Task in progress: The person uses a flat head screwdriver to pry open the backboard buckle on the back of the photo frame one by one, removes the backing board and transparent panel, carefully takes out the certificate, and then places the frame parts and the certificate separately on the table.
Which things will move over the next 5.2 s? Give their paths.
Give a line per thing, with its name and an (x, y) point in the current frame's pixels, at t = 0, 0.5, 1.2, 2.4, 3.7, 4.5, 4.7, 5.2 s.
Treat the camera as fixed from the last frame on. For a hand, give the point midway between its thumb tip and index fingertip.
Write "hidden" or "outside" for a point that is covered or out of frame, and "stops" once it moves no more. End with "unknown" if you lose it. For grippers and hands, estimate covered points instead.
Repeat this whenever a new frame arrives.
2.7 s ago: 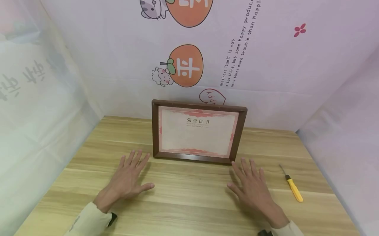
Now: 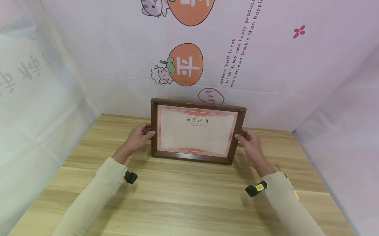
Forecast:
brown wooden photo frame: (197, 131) (195, 132) (195, 136) (195, 144) (194, 157) (192, 165) (192, 167) (191, 172)
left hand: (157, 129) (156, 131) (154, 136) (150, 137) (149, 145) unknown
right hand: (240, 131) (239, 133) (242, 139) (243, 142) (242, 153) (240, 158) (239, 160) (236, 164)

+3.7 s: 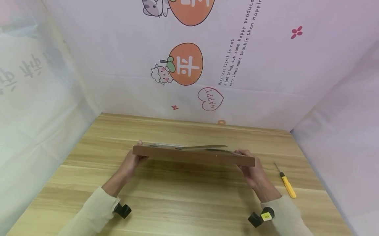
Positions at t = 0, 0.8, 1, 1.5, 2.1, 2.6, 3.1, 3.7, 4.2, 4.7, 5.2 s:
brown wooden photo frame: (194, 155) (192, 163) (191, 165) (190, 171) (189, 173) stops
yellow-handled screwdriver: (285, 182) (285, 182) (285, 182) (285, 182) (285, 182) (285, 182) (285, 182) (285, 182) (285, 182) (286, 180) (280, 175)
right hand: (241, 151) (239, 156) (238, 158) (235, 163) (234, 164) (232, 165) (232, 166) (253, 164) (288, 170) (290, 178) (282, 172)

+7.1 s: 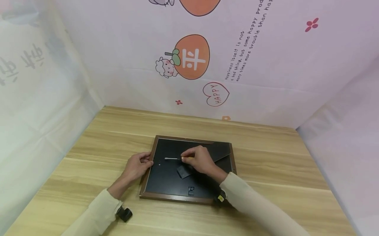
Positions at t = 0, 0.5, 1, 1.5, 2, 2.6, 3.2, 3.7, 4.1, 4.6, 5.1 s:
yellow-handled screwdriver: (185, 159) (177, 159) (174, 158) (174, 157) stops
right hand: (186, 158) (178, 158) (174, 158) (175, 157) (174, 157) (177, 158) (180, 157) (180, 157) (180, 157) (180, 157) (177, 155)

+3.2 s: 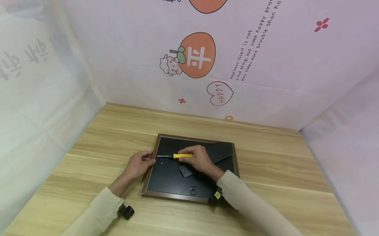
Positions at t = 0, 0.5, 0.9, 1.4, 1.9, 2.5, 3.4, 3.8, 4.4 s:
yellow-handled screwdriver: (176, 156) (175, 155) (176, 156) (176, 155) (175, 154) (168, 150) (167, 149) (170, 152) (163, 148)
right hand: (183, 156) (182, 156) (182, 156) (182, 156) (180, 154) (169, 149) (168, 148) (173, 151) (162, 148)

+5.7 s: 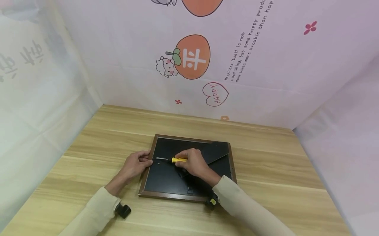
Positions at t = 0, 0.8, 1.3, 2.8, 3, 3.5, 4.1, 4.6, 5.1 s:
yellow-handled screwdriver: (175, 160) (188, 160) (188, 159) (189, 156) stops
left hand: (154, 157) (157, 143) (161, 137) (153, 148) (153, 150) (147, 158) (146, 166) (146, 166) (147, 153)
right hand: (179, 160) (192, 162) (193, 161) (194, 158) stops

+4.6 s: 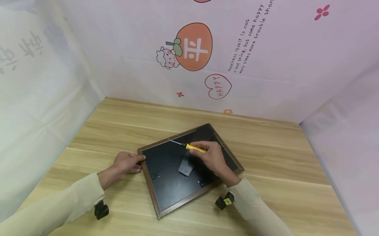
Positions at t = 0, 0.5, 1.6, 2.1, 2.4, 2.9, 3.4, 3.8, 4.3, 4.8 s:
left hand: (147, 159) (148, 146) (174, 140) (172, 141) (166, 145) (160, 152) (156, 159) (156, 162) stops

